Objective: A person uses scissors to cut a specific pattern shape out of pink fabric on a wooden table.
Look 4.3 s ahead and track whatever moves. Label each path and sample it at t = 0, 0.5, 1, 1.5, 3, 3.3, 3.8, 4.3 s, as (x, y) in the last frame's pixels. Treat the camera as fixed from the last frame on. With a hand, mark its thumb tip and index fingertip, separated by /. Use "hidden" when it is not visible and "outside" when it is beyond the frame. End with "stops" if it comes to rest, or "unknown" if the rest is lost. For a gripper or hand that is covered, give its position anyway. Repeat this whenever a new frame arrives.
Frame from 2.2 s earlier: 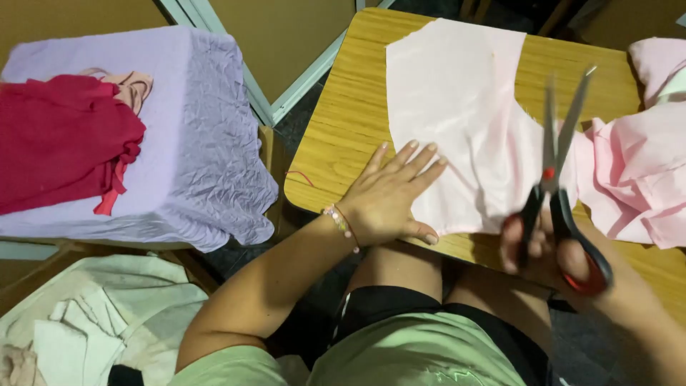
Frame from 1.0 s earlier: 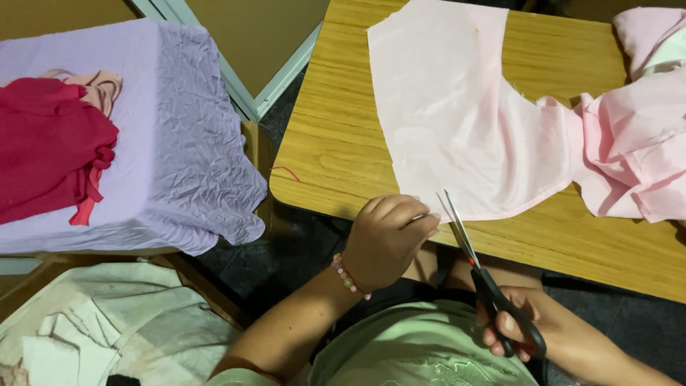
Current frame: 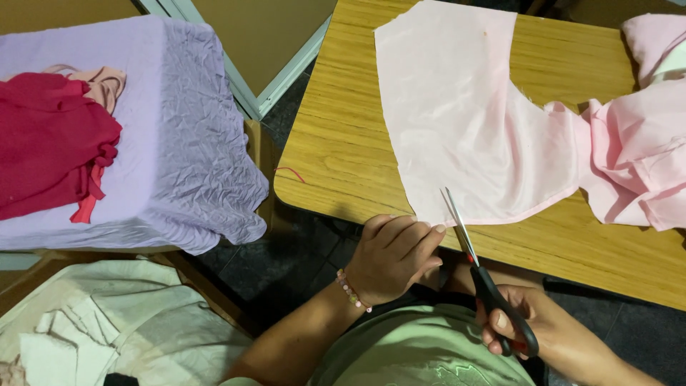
black and red scissors: (474, 265) (470, 262) (470, 262) (470, 263) (469, 264) (469, 264) (470, 259) (469, 252)
left hand: (442, 260)/(441, 229) (441, 256)/(441, 229) (445, 262)/(439, 228) (457, 301)/(442, 218) (445, 260)/(447, 220) (446, 259)/(447, 220) (444, 262)/(451, 224) (453, 277)/(453, 231)
right hand: (491, 316)/(483, 323) (488, 313)/(475, 319) (487, 313)/(477, 322) (489, 316)/(481, 322) (485, 317)/(484, 324) (481, 316)/(487, 327) (487, 306)/(482, 325) (484, 297)/(482, 313)

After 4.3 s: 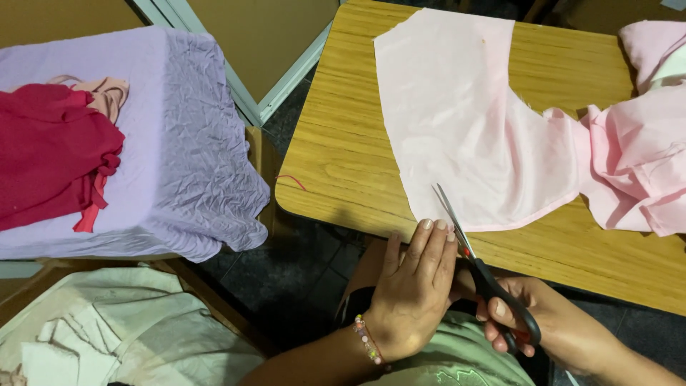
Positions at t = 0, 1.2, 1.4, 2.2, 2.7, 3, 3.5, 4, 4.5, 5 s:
black and red scissors: (471, 257) (469, 248) (467, 241) (463, 225) (459, 219) (458, 209) (457, 209) (455, 205) (454, 196) (448, 184)
left hand: (454, 283)/(454, 237) (454, 294)/(455, 240) (455, 293)/(455, 240) (454, 293)/(453, 243) (453, 294)/(450, 249) (465, 286)/(457, 239) (467, 286)/(459, 235) (458, 291)/(456, 241) stops
right hand: (486, 303)/(484, 319) (488, 286)/(490, 309) (484, 278)/(482, 301) (478, 256)/(480, 283) (470, 250)/(471, 279) (463, 238)/(473, 272) (460, 239)/(473, 274) (460, 233)/(470, 265) (455, 224)/(470, 258) (453, 209)/(463, 242)

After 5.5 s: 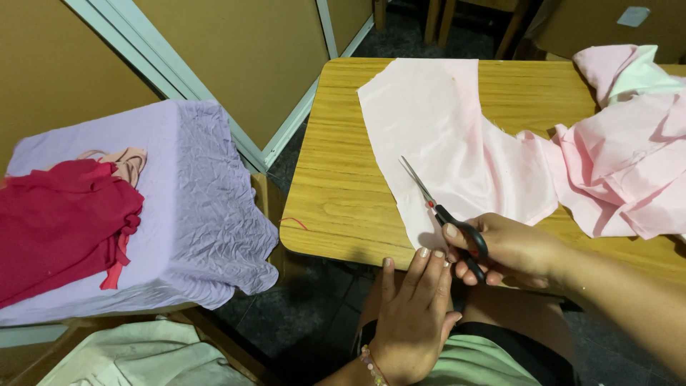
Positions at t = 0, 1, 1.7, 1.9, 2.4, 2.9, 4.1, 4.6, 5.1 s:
black and red scissors: (435, 207) (430, 198) (422, 184) (421, 180) (419, 176) (415, 172) (415, 169) (410, 163) (409, 158)
left hand: (458, 315)/(449, 269) (458, 314)/(450, 269) (457, 315)/(449, 265) (458, 315)/(449, 264) (457, 316)/(450, 264) (457, 318)/(450, 265) (415, 218)/(392, 152) stops
right hand: (443, 225)/(453, 258) (435, 216)/(451, 247) (428, 199)/(439, 233) (425, 195)/(437, 228) (421, 188)/(432, 223) (418, 187)/(433, 217) (412, 182)/(428, 214) (407, 176)/(424, 210) (404, 172)/(421, 205)

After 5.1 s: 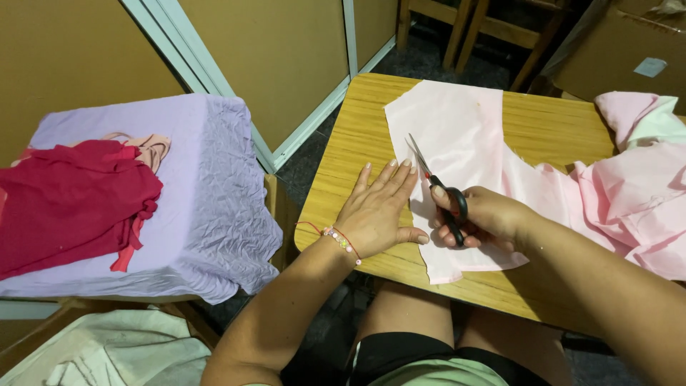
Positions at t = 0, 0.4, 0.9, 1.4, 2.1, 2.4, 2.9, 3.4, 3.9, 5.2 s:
black and red scissors: (431, 178) (429, 175) (426, 169) (425, 165) (423, 160) (422, 157) (421, 151) (420, 150) (421, 144) (416, 131)
right hand: (425, 191)/(437, 225) (422, 192)/(434, 221) (419, 181)/(434, 215) (417, 176)/(431, 212) (417, 170)/(430, 206) (418, 168)/(430, 201) (417, 157)/(429, 195) (416, 159)/(429, 192) (412, 155)/(425, 184) (409, 139)/(421, 168)

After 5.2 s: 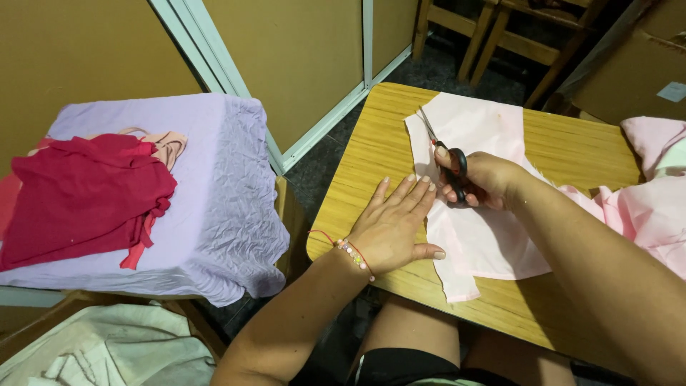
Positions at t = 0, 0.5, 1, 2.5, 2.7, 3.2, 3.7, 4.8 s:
black and red scissors: (437, 145) (437, 145) (436, 139) (429, 130) (433, 128) (499, 168) (518, 243) (573, 157)
light pink fabric piece: (489, 217) (489, 217) (489, 217) (489, 217) (489, 217) (489, 217) (489, 217) (517, 207)
narrow pink fabric strip: hidden hidden hidden (427, 186) (427, 186) (407, 200) outside hidden
left hand: (445, 255)/(433, 191) (445, 260)/(457, 208) (445, 260)/(456, 218) (445, 259)/(457, 220) (443, 256)/(454, 221) (420, 230)/(434, 220) outside (468, 146)/(472, 123)
right hand: (430, 152)/(440, 182) (432, 151)/(444, 183) (431, 145)/(442, 177) (422, 135)/(437, 163) (427, 135)/(438, 166) (486, 198)/(507, 220) (518, 212)/(515, 231) (569, 183)/(546, 199)

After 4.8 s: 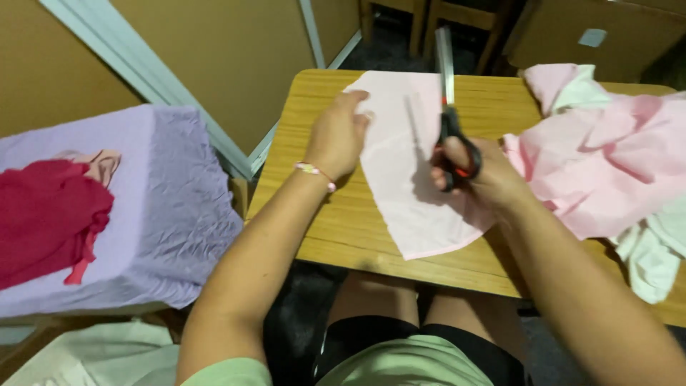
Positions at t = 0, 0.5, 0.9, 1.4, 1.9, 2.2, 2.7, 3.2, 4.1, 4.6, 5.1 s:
black and red scissors: (447, 112) (442, 161) (443, 183) (462, 184) (481, 186) (480, 188) (476, 189) (473, 193) (499, 195) (502, 199) (505, 198)
light pink fabric piece: (413, 166) (397, 175) (392, 184) (399, 190) (388, 196) (397, 196) (397, 189) (393, 189) (404, 188) stops
left hand: (364, 117)/(366, 94) (373, 173)/(353, 126) (367, 181)/(346, 126) (387, 141)/(366, 105) (352, 87)/(335, 90) (342, 99)/(348, 92) (318, 73)/(322, 80) (276, 116)/(271, 78) (247, 94)/(242, 70) (364, 94)/(357, 78) (375, 138)/(380, 139)
right hand: (445, 136)/(437, 155) (436, 205)/(434, 207) (438, 231)/(431, 231) (454, 230)/(444, 231) (468, 232)/(459, 231) (467, 238)/(457, 232) (460, 236)/(457, 232) (456, 241)/(454, 236) (478, 238)/(476, 244) (482, 244)/(478, 241) (483, 244)/(478, 238)

